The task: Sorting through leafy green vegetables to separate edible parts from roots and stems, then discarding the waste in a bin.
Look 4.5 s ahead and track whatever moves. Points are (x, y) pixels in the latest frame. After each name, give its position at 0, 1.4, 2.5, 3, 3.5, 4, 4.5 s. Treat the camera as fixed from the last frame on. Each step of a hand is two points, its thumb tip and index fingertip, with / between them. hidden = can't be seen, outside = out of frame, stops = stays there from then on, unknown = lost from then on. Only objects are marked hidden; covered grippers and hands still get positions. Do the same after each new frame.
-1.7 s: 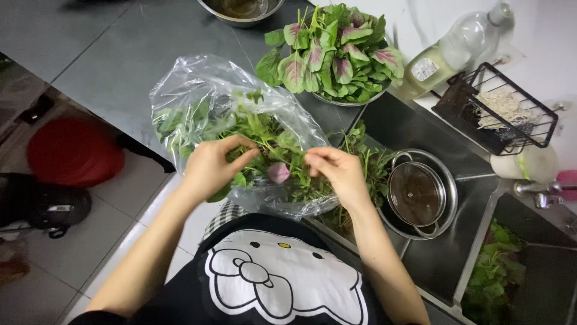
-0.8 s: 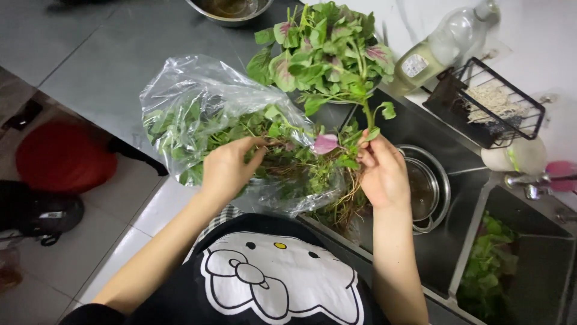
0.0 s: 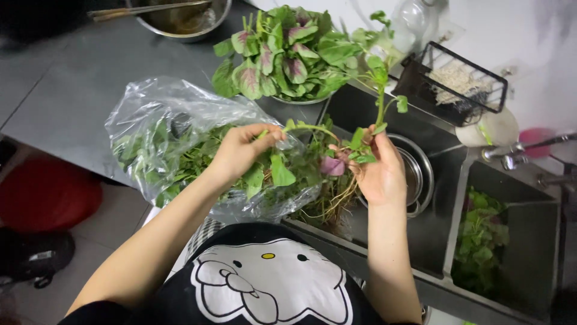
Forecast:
bunch of picked amaranth leaves: (266, 172) (215, 175) (211, 183) (243, 185) (272, 174) (140, 181) (148, 197)
rooted amaranth stalks with purple leaf: (368, 135) (382, 139) (340, 163) hidden hidden hidden hidden
left hand: (277, 137)/(283, 137) (221, 133)/(218, 129) (226, 155)/(225, 137) (263, 145)/(263, 137) (280, 142)/(281, 129) (147, 128)/(159, 132) (155, 151)/(158, 156)
right hand: (383, 133)/(370, 132) (386, 143)/(379, 140) (337, 176)/(344, 171) (308, 138)/(311, 136) (310, 148)/(313, 145) (274, 164)/(273, 155) (245, 174)/(252, 168)

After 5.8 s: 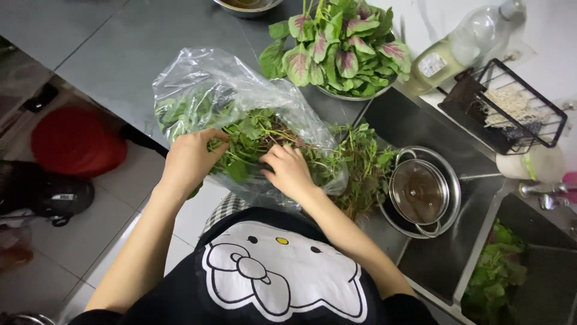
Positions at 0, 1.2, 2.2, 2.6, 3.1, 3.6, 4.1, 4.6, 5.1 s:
bunch of picked amaranth leaves: (197, 181) (192, 162) (261, 160) (231, 158) (175, 160) (230, 154) (226, 147) (239, 151) (231, 139)
green amaranth stalk: (261, 149) (259, 153) (368, 142) hidden hidden hidden hidden hidden hidden
long thick amaranth stalk: hidden hidden hidden hidden hidden (286, 121) (327, 115) (312, 128) (355, 131)
left hand: (225, 147)/(225, 139) (220, 133)/(216, 120) (268, 127)/(278, 117) (228, 106)/(235, 107) (168, 102)/(166, 129) (233, 139)/(229, 100) (232, 126)/(225, 91) (244, 130)/(236, 121) (237, 120)/(231, 106)
right hand: (263, 172)/(262, 161) (276, 162)/(278, 159) (370, 159)/(374, 154) (330, 161)/(333, 147) (263, 163)/(264, 154) (318, 136)/(321, 133) (374, 138)/(370, 135) (360, 141)/(356, 140) (411, 155)/(405, 152)

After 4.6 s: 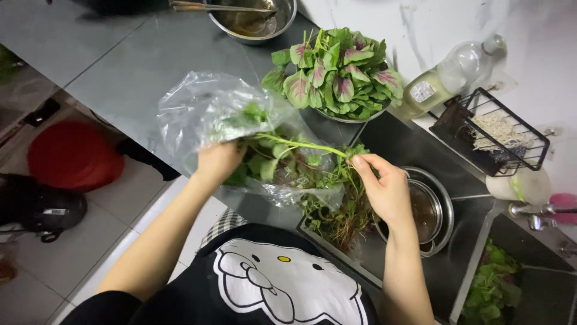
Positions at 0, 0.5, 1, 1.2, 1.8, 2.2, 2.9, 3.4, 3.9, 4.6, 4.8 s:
bunch of picked amaranth leaves: (239, 167) (230, 155) (264, 176) (287, 171) (288, 172) (209, 134) (194, 167) (212, 156) (243, 165) (237, 144) (195, 151)
long thick amaranth stalk: (311, 146) (352, 150) (359, 153) (360, 157) (347, 162) (383, 156) (370, 174) hidden hidden hidden hidden
thin green amaranth stalk: hidden hidden hidden hidden hidden hidden hidden (260, 147) (316, 143) (366, 151) (364, 154)
clear plastic bag of greens: (242, 137) (242, 137) (266, 141) stops
left hand: (245, 146)/(237, 138) (238, 137)/(231, 123) (287, 152)/(285, 142) (313, 147)/(316, 138) (298, 135)/(305, 133) (201, 91)/(212, 80) (200, 109)/(205, 126) (213, 126)/(209, 99) (246, 132)/(248, 113) (231, 110)/(238, 106) (187, 108)/(196, 107)
right hand: (356, 159)/(352, 159) (404, 174)/(399, 171) (413, 184)/(411, 179) (406, 183)/(405, 183) (377, 189)/(375, 185) (418, 195)/(411, 190) (321, 170)/(320, 165) (274, 157)/(275, 149) (335, 155)/(335, 149) (371, 160)/(369, 154) (336, 167)/(341, 158)

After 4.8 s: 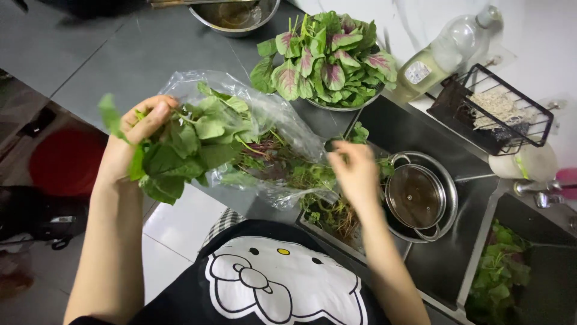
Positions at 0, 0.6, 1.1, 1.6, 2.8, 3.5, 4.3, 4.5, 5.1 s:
bunch of picked amaranth leaves: (180, 149) (207, 183) (252, 175) (241, 161) (199, 177) (239, 162) (290, 170) (292, 170) (284, 168)
green amaranth stalk: hidden (259, 136) (321, 152) (373, 144) hidden hidden hidden hidden hidden
red-stemmed amaranth stalk: hidden hidden hidden hidden (267, 138) (347, 136) (329, 136) (330, 137) hidden
left hand: (166, 106)/(176, 103) (222, 153)/(226, 144) (287, 148)/(284, 136) (228, 118)/(243, 115) (207, 148)/(211, 143) (249, 148)/(244, 125) (298, 135)/(297, 125) (299, 137)/(298, 129) (278, 117)/(289, 120)
right hand: (331, 156)/(336, 145) (281, 152)/(282, 148) (349, 167)/(349, 162) (389, 170)/(388, 162) (280, 145)/(281, 138) (380, 153)/(381, 144) (368, 158)/(360, 151) (368, 163)/(361, 155) (378, 191)/(383, 184)

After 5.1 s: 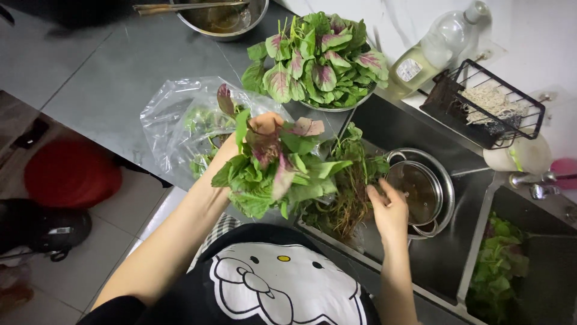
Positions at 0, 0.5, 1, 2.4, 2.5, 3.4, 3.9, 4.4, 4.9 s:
bunch of picked amaranth leaves: (275, 172) (273, 181) (289, 179) (288, 178) (287, 178) (295, 173) (285, 171) (295, 172) (297, 176)
left hand: (266, 121)/(277, 123) (284, 134)/(292, 135) (299, 147)/(304, 139) (293, 129)/(301, 136) (292, 132)/(299, 137) (302, 143)/(300, 138) (283, 133)/(287, 132) (296, 141)/(300, 126) (301, 141)/(307, 135)
right hand: (371, 190)/(377, 183) (292, 176)/(308, 163) (312, 172)/(321, 162) (371, 162)/(377, 157) (370, 166)/(381, 155) (314, 153)/(323, 146) (365, 150)/(372, 138) (316, 144)/(327, 136) (325, 146)/(320, 144)

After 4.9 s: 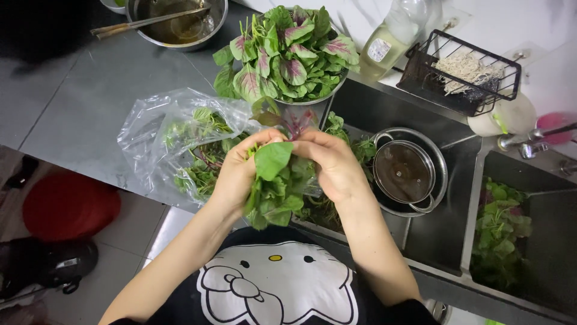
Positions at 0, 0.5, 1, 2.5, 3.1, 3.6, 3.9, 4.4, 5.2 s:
bunch of picked amaranth leaves: (275, 181) (274, 179) (277, 192) (258, 179) (300, 43) (306, 38) (314, 60) (302, 49) (317, 50)
pile of green and purple leaves: (287, 54) (287, 54) (287, 54) (287, 54) (287, 54) (287, 54) (287, 54) (287, 54) (304, 50)
left hand: (273, 145)/(279, 139) (276, 148)/(279, 136) (274, 145)/(284, 145) (253, 151)/(257, 144) (304, 14)/(306, 26) (310, 51)/(298, 44) (332, 27)/(316, 13) (249, 16)/(232, 8) (320, 46)/(291, 23)
right hand: (298, 146)/(294, 145) (293, 150)/(293, 141) (310, 154)/(309, 151) (327, 147)/(329, 140) (338, 153)/(345, 137) (345, 140)/(345, 131) (345, 143)/(343, 135) (347, 148)/(344, 140) (345, 150)/(342, 143)

